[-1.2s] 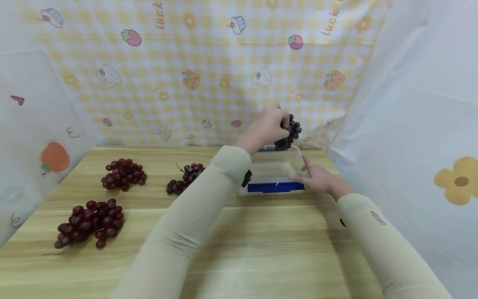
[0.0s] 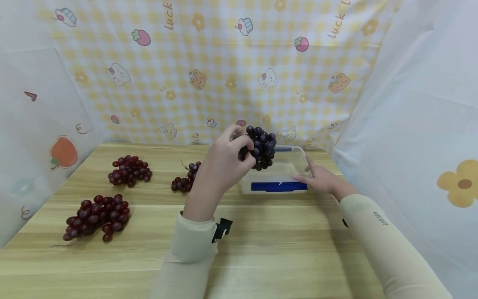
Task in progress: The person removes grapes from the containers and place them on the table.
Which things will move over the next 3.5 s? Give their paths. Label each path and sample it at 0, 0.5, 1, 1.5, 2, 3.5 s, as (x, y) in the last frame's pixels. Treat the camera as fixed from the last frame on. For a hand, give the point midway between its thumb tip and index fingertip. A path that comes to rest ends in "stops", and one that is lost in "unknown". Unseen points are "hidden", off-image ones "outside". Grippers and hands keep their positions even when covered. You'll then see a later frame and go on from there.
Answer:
bunch of dark purple-black grapes: (258, 148) (240, 168) (210, 189) (200, 209) (189, 216) (174, 212)
left hand: (247, 153) (226, 176) (200, 197) (192, 213) (181, 217) (196, 220)

